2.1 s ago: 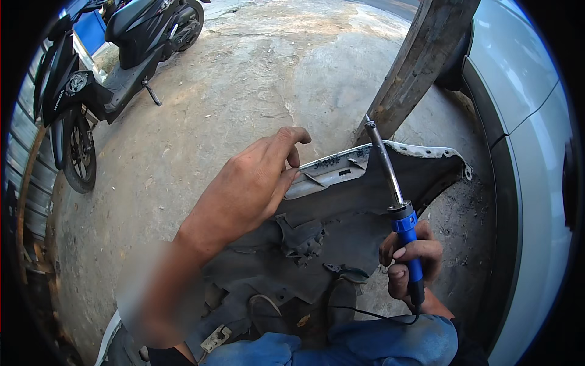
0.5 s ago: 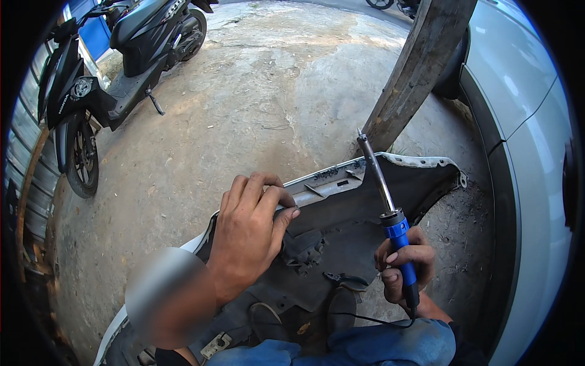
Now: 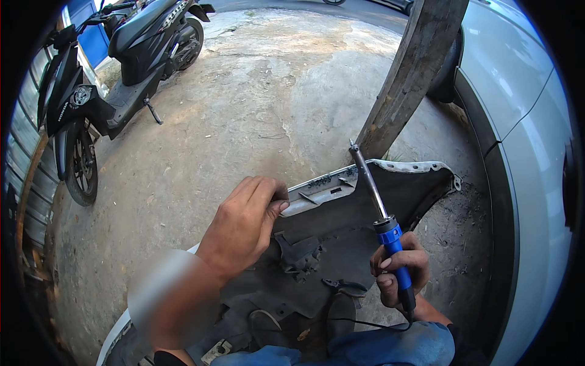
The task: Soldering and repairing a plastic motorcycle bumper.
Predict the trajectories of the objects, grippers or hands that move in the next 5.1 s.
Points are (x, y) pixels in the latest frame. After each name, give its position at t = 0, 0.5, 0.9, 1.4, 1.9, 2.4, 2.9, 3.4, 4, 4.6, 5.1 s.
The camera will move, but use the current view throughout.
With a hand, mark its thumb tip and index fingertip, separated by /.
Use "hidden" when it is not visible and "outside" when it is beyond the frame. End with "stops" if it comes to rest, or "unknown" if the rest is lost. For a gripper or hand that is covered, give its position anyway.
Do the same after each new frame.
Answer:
blue-handled soldering iron: (385, 224) (389, 222) (389, 222) (388, 222) (390, 220) (381, 227) (370, 210) (361, 212) (360, 212) (357, 214) (353, 216)
white plastic bumper with dark inner side: (274, 264) (275, 261) (274, 261) (271, 263) (272, 262) (266, 266) (262, 268) stops
left hand: (282, 209)/(279, 199) (283, 194)/(288, 183) (291, 189)/(293, 181) (290, 192)/(285, 184) (292, 196)/(289, 189) (294, 196)/(287, 184) (299, 197)/(292, 184) (298, 197)/(293, 187) (298, 196)/(294, 187) (297, 197)/(294, 188) (298, 197)/(292, 183)
right hand: (372, 278)/(387, 259) (373, 281)/(387, 260) (374, 282)/(387, 261) (376, 282)/(387, 260) (384, 284)/(389, 258) (431, 264)/(405, 261) (418, 230)/(400, 238) (403, 224)/(392, 234) (401, 225)/(390, 234) (395, 228)/(387, 235) (382, 236)/(381, 241)

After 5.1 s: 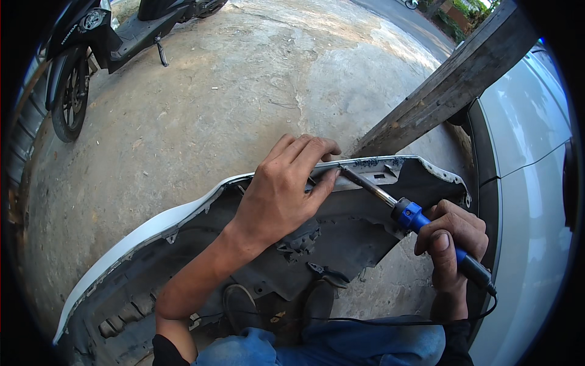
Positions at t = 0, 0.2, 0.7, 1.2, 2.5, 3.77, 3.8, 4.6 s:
left hand: (332, 174)/(332, 158) (330, 174)/(332, 158) (337, 175)/(326, 154) (308, 198)/(312, 160) (307, 196)/(314, 160) unknown
right hand: (432, 235)/(418, 238) (432, 233)/(420, 237) (429, 230)/(417, 236) (427, 233)/(419, 236) (413, 256)/(413, 245) (417, 251)/(417, 244) stops

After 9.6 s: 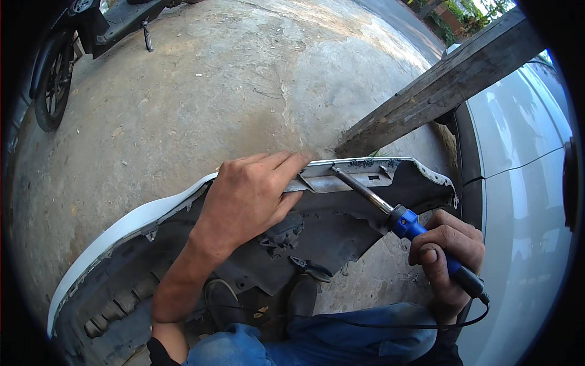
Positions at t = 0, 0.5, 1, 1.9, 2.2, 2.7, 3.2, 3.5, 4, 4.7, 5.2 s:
right hand: (414, 253)/(410, 246) (417, 253)/(411, 245) (414, 254)/(410, 247) (417, 248)/(413, 243) (417, 249)/(412, 243) (425, 257)/(421, 240) (425, 245)/(416, 234) (427, 245)/(417, 236) (415, 250)/(412, 235) (420, 266)/(416, 245) (416, 256)/(415, 237)

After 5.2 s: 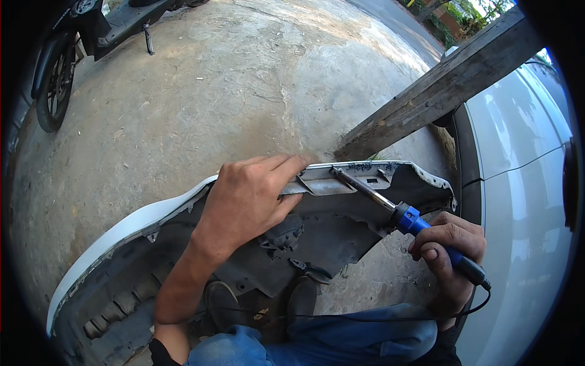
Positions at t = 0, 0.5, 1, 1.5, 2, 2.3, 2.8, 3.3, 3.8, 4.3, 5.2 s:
right hand: (413, 255)/(412, 237) (412, 256)/(412, 237) (405, 259)/(408, 241) (405, 259)/(408, 241) (405, 260)/(408, 242) (405, 261)/(408, 243) (401, 263)/(405, 245) (406, 270)/(407, 249) (404, 268)/(406, 246) (402, 264)/(406, 247) (416, 263)/(413, 242)

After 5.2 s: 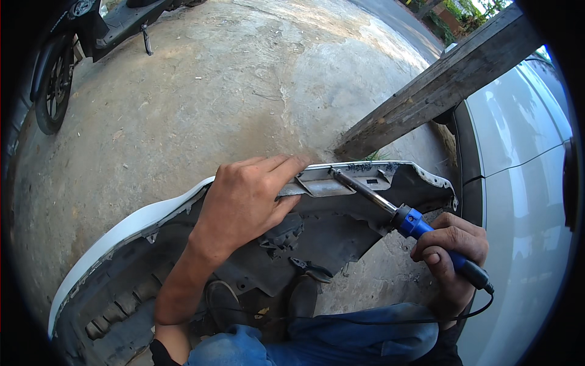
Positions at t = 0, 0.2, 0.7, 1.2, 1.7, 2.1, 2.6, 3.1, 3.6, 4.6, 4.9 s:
right hand: (416, 263)/(413, 241) (414, 258)/(413, 239) (412, 257)/(411, 238) (410, 257)/(411, 238) (410, 257)/(411, 239) (428, 253)/(419, 240) (420, 252)/(414, 237) (419, 252)/(415, 235) (419, 253)/(414, 234) (422, 258)/(415, 240) (418, 255)/(413, 238)

